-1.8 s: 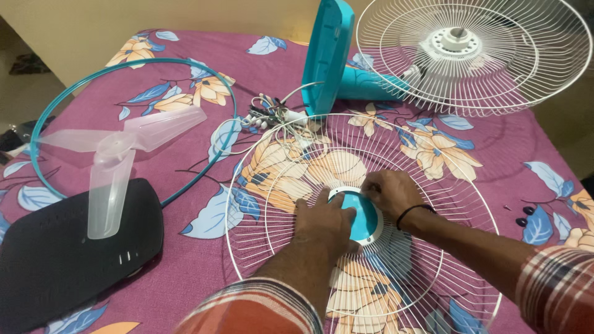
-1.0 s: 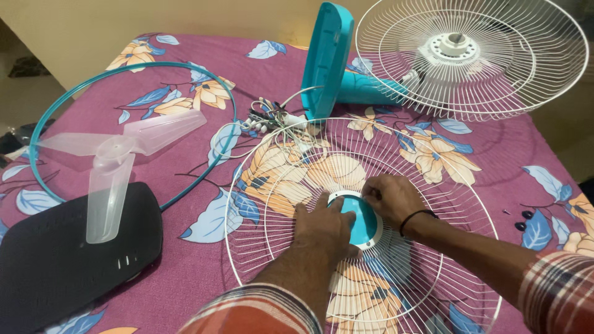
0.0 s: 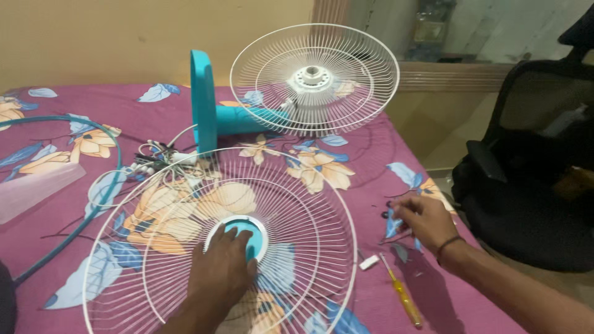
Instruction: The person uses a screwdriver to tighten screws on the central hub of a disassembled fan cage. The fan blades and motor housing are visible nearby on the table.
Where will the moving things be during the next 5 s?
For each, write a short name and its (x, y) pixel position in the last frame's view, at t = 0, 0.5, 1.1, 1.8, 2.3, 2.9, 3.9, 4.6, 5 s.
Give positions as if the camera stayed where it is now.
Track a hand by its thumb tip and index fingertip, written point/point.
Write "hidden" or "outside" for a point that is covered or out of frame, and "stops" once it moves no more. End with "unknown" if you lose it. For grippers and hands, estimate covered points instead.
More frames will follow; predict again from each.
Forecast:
yellow-handled screwdriver: (401, 291) (401, 291) (435, 239) (367, 186) (279, 206) (231, 217) (226, 243) (223, 244) (219, 237)
white wire fan grille with blue hub: (238, 241) (257, 243) (287, 244) (264, 252) (229, 252) (220, 253) (247, 252) stops
left hand: (253, 264)/(248, 231) (291, 250)/(277, 227) (283, 298)/(259, 271) (255, 304)/(237, 272) (211, 285)/(195, 260) (220, 305)/(182, 252) (210, 288)/(215, 245) (205, 291)/(213, 247) (161, 253)/(160, 226)
right hand: (397, 209)/(392, 206) (419, 259)/(417, 266) (430, 244)/(430, 236) (369, 201)/(365, 188) (288, 205)/(288, 205) (243, 217)/(245, 216) (240, 240)/(241, 234) (239, 242)/(240, 239) (244, 228)/(237, 228)

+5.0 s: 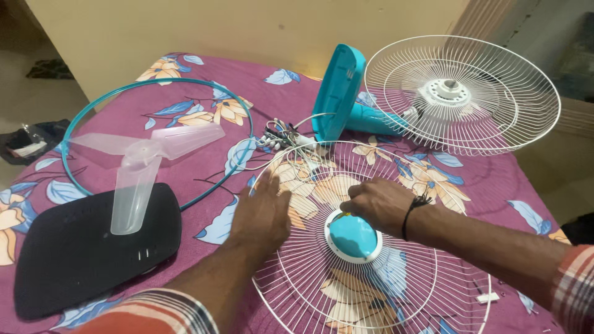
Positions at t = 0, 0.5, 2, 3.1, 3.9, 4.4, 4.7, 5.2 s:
yellow-handled screwdriver: (343, 214) (344, 213) (340, 218) (342, 225) (347, 226) (347, 226) (341, 226) (339, 226)
left hand: (282, 213)/(284, 190) (251, 213)/(244, 197) (246, 219)/(243, 199) (305, 250)/(312, 246) (302, 255)/(315, 243) (304, 254)/(320, 238) (302, 255)/(317, 243) (308, 245)/(305, 248)
right hand: (359, 213)/(351, 212) (352, 213)/(357, 215) (339, 211)/(348, 210) (344, 228)/(352, 227) (349, 223)/(357, 230) (348, 228)/(356, 226) (342, 231)/(357, 226) (339, 227)/(355, 235)

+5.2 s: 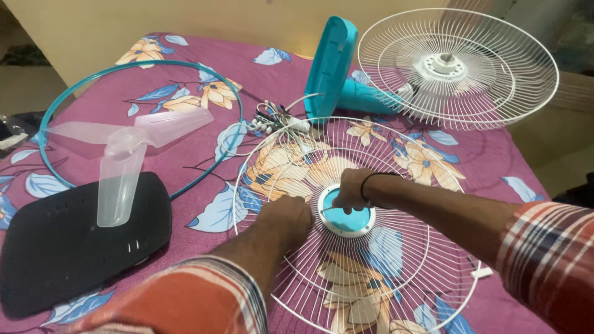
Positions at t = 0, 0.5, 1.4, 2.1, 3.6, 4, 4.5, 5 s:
yellow-handled screwdriver: (335, 206) (354, 201) (403, 206) (404, 209) (400, 213) (396, 217) (389, 217) (382, 213)
left hand: (304, 225)/(302, 229) (291, 240)/(308, 213) (359, 253)/(359, 233) (351, 255)/(353, 241) (355, 268)/(353, 237) (355, 266)/(355, 235) (354, 264)/(354, 235) (360, 270)/(355, 235)
right hand: (335, 207)/(351, 215) (359, 215)/(357, 209) (419, 200)/(409, 195) (419, 205)/(410, 198) (414, 210)/(404, 202) (411, 214)/(399, 207) (403, 209)/(386, 208) (393, 197)/(386, 205)

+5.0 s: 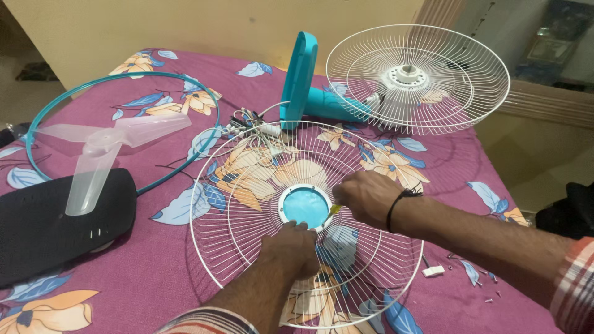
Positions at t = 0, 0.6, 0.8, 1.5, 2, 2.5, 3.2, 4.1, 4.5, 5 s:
yellow-handled screwdriver: (334, 210) (355, 212) (357, 197) (346, 212) (344, 212) (335, 209) (354, 211) (347, 210) (346, 208) (336, 210)
left hand: (310, 264)/(311, 232) (308, 261)/(312, 231) (308, 260)/(314, 231) (308, 265)/(312, 232) (307, 262)/(313, 231) (308, 263)/(313, 232) (308, 249)/(308, 243) (275, 235)/(255, 205) (278, 224)/(254, 194) (282, 178)/(280, 177)
right hand: (343, 193)/(338, 202) (362, 200)/(364, 219) (372, 195)/(363, 190) (360, 208)/(347, 203) (357, 208)/(346, 207) (347, 196)/(339, 201) (363, 203)/(365, 217) (355, 207)/(343, 201) (354, 204)/(344, 198) (337, 198)/(340, 201)

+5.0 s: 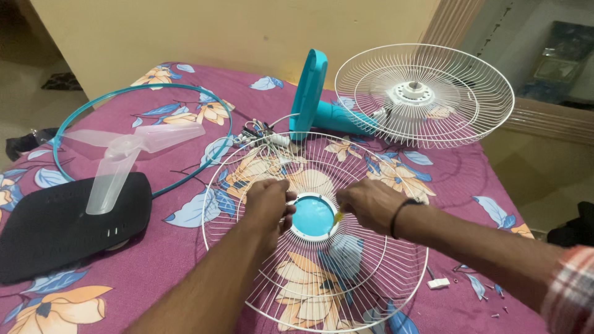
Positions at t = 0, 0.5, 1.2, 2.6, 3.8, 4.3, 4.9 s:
yellow-handled screwdriver: (338, 217) (347, 213) (330, 184) (310, 202) (337, 201) (336, 214) (323, 221)
left hand: (286, 184)/(284, 184) (325, 205)/(330, 190) (338, 186)/(333, 179) (315, 203)/(303, 194) (337, 205)/(334, 203) (311, 224)/(308, 201) (267, 245)/(264, 223)
right hand: (339, 206)/(342, 209) (354, 209)/(358, 208) (374, 182)/(373, 180) (399, 222)/(397, 218) (343, 197)/(333, 186) (343, 212)/(335, 207) (320, 213)/(323, 213)

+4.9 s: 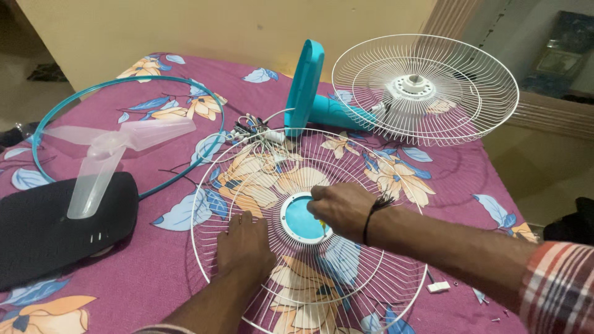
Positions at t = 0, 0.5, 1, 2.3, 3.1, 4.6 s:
yellow-handled screwdriver: (323, 224) (339, 217) (366, 206) (352, 220) (338, 218) (353, 218)
left hand: (264, 248)/(261, 225) (265, 258)/(258, 229) (282, 263)/(270, 229) (283, 264)/(268, 232) (210, 229)/(202, 224) (205, 230)/(206, 228)
right hand: (320, 215)/(323, 215) (340, 207)/(353, 207) (378, 209)/(368, 196) (360, 221)/(351, 216) (349, 207)/(348, 212) (359, 220)/(355, 216)

